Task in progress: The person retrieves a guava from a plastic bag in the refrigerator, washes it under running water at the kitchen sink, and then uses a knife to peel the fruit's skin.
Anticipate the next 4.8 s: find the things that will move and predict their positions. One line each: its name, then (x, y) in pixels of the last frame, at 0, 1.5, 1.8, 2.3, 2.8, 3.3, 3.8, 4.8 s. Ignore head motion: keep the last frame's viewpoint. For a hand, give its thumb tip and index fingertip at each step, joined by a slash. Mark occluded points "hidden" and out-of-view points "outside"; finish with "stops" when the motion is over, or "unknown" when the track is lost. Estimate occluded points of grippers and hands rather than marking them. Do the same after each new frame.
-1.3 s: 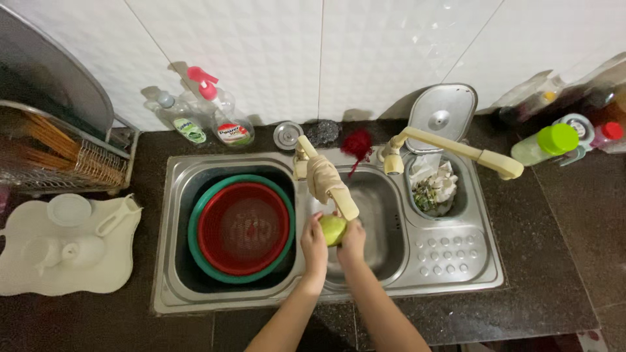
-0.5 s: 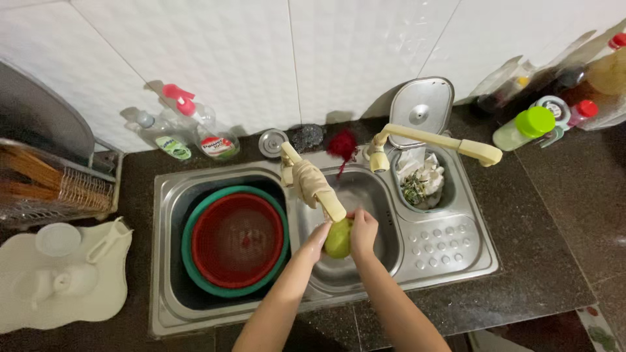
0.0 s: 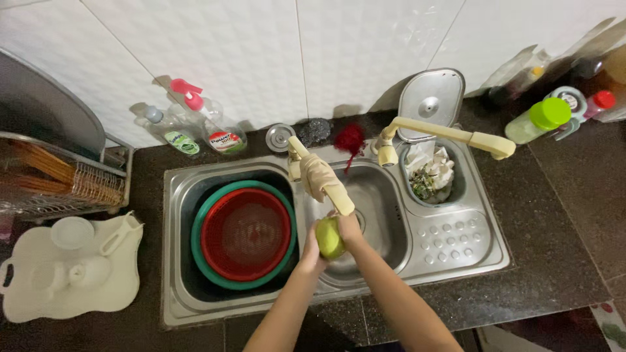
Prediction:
green guava: (329, 239) (345, 220) (347, 219) (350, 216) (347, 218) (322, 228) (340, 224) (326, 229)
left hand: (316, 221)/(335, 221) (345, 223)/(339, 215) (348, 227)/(338, 209) (352, 226)/(339, 207) (337, 211)/(338, 205) (310, 209)/(330, 213) (327, 211)/(332, 209) (315, 211)/(324, 210)
right hand: (336, 210)/(331, 212) (358, 207)/(348, 208) (361, 208)/(351, 208) (366, 206)/(353, 206) (360, 204)/(359, 208) (330, 208)/(339, 204) (351, 212)/(345, 212) (330, 208)/(330, 207)

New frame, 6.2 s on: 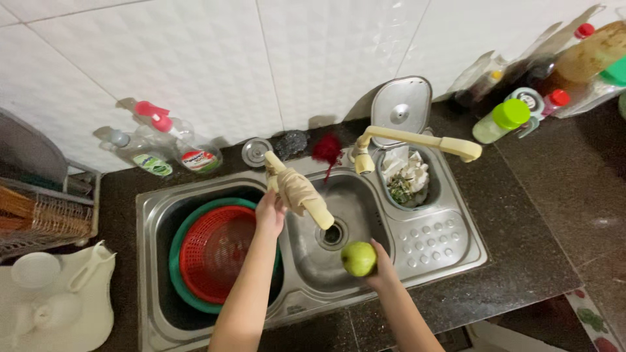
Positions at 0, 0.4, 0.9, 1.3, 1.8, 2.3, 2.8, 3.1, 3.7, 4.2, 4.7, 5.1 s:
green guava: (359, 259) (369, 256) (324, 286) (245, 302) (76, 340) outside (82, 333) (127, 311) (245, 300) (283, 285) (281, 267) (308, 277)
blue-handled knife: hidden hidden outside outside outside outside outside (76, 213) (306, 230) (413, 276) (404, 267) (415, 195)
left hand: (273, 189)/(278, 187) (285, 198)/(277, 198) (327, 284)/(317, 264) (237, 296)/(244, 285) (56, 339)/(81, 322) outside/(59, 335) (70, 332)/(86, 313) (117, 310)/(130, 290) (230, 299)/(244, 272) (273, 278)/(276, 264) (269, 264)/(279, 247) (304, 274)/(307, 256)
right hand: (372, 239)/(359, 243) (384, 242)/(365, 243) (325, 255)/(320, 252) (252, 282)/(247, 267) (3, 248)/(5, 222) outside outside (126, 184)/(119, 179) (371, 188)/(367, 204) (405, 183)/(400, 208) (411, 170)/(398, 197) (465, 217)/(452, 209)

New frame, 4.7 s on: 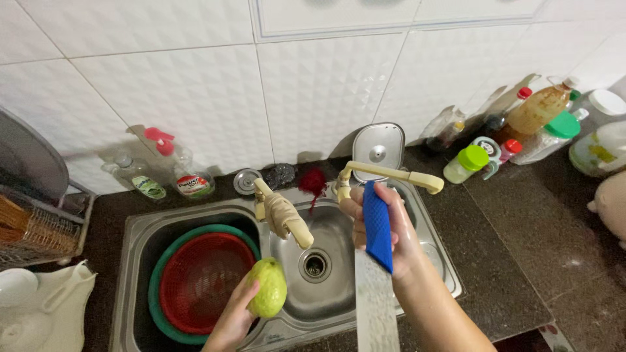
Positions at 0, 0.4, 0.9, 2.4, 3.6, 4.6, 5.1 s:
green guava: (266, 287) (291, 299) (336, 287) (349, 263) (359, 257) (383, 255) (381, 241)
blue-handled knife: (377, 269) (390, 217) (403, 263) (413, 315) (425, 329) (431, 339) (429, 319)
left hand: (255, 281)/(265, 268) (288, 293)/(292, 280) (326, 281)/(325, 268) (328, 245)/(347, 247) (337, 240)/(347, 234) (369, 254)/(365, 235) (372, 244)/(363, 224)
right hand: (381, 185)/(371, 208) (434, 237)/(422, 230) (408, 312)/(395, 287) (428, 344)/(427, 315) (443, 351)/(429, 315) (442, 340)/(425, 303) (438, 319)/(413, 291)

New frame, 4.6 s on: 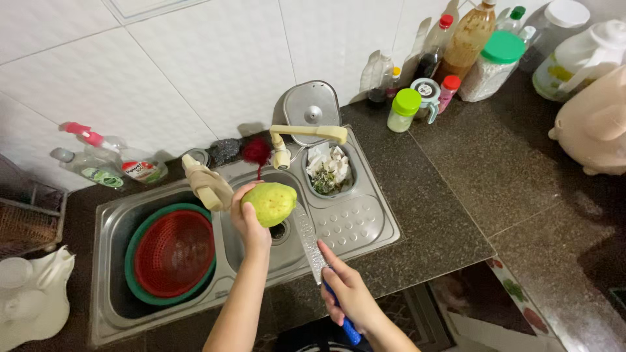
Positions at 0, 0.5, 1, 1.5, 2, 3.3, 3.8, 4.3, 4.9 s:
green guava: (269, 203) (260, 190) (287, 182) (309, 182) (319, 187) (301, 189) (298, 190) (292, 186) (287, 182)
blue-handled knife: (322, 274) (321, 256) (326, 242) (374, 223) (382, 194) (364, 179) (359, 189) (356, 203) (362, 215)
left hand: (247, 203)/(253, 188) (243, 194)/(245, 178) (264, 177)/(272, 168) (311, 192)/(291, 175) (318, 185)/(302, 181) (282, 190)/(291, 185) (274, 188)/(293, 180) (282, 180)/(276, 182) (279, 176)/(266, 182)
right hand: (325, 273)/(319, 243) (321, 255)/(308, 234) (326, 245)/(325, 219) (375, 225)/(365, 203) (389, 201)/(374, 182) (375, 198)/(365, 182) (374, 200)/(365, 185) (374, 213)/(355, 193) (367, 214)/(349, 198)

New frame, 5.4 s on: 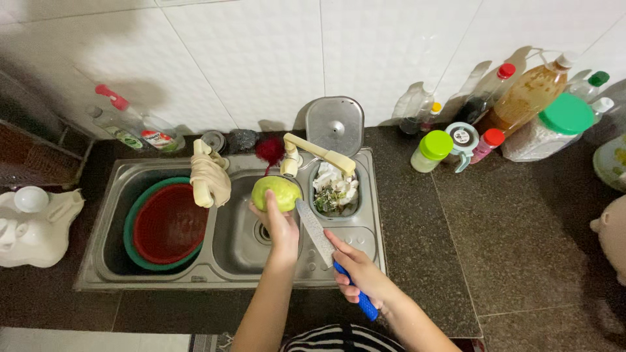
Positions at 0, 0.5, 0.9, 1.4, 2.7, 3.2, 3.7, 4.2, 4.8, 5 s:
green guava: (276, 194) (280, 191) (279, 192) (274, 190) (285, 189) (299, 192) (293, 194) (290, 193) (281, 198) (286, 200)
blue-handled knife: (333, 258) (339, 258) (346, 260) (337, 259) (338, 243) (349, 240) (343, 245) (342, 247) (348, 227) (329, 230)
left hand: (267, 192)/(254, 192) (269, 192)/(265, 185) (270, 192)/(256, 184) (261, 195)/(259, 182) (277, 191)/(264, 188) (282, 187)/(294, 183) (274, 188)/(284, 184) (280, 187)/(271, 186) (271, 190)/(263, 197) (268, 191)/(274, 191)
right hand: (335, 256)/(325, 232) (344, 255)/(331, 234) (347, 257)/(334, 233) (341, 253)/(326, 233) (343, 238)/(329, 222) (353, 236)/(343, 219) (345, 252)/(340, 228) (344, 256)/(339, 231) (352, 241)/(349, 219) (337, 248)/(333, 225)

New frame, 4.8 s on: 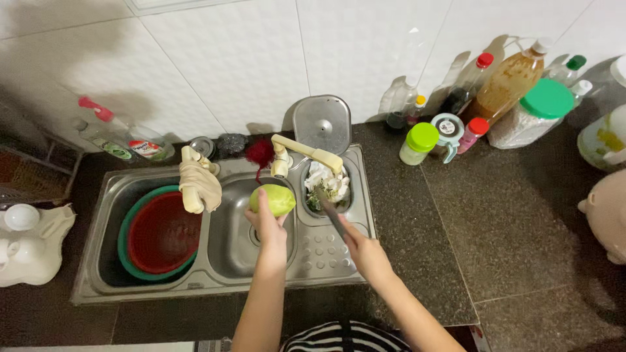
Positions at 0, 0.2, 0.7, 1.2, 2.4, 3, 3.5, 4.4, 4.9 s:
green guava: (273, 200) (278, 202) (274, 205) (269, 201) (270, 202) (266, 202) (257, 201) (270, 192) (279, 196)
blue-handled knife: (339, 225) (321, 229) (339, 225) (328, 261) (318, 252) (321, 270) (311, 272) (315, 252) (330, 221)
left hand: (261, 192)/(255, 200) (259, 194)/(266, 193) (250, 198)/(271, 195) (246, 198)/(262, 191) (243, 199)/(270, 188) (245, 198)/(262, 187) (235, 205)/(238, 189) (250, 192)/(269, 177) (261, 192)/(278, 184)
right hand: (344, 238)/(341, 217) (329, 246)/(324, 224) (343, 239)/(341, 216) (333, 257)/(322, 237) (327, 265)/(317, 240) (324, 268)/(311, 244) (313, 268)/(302, 244) (322, 246)/(307, 232) (335, 232)/(334, 209)

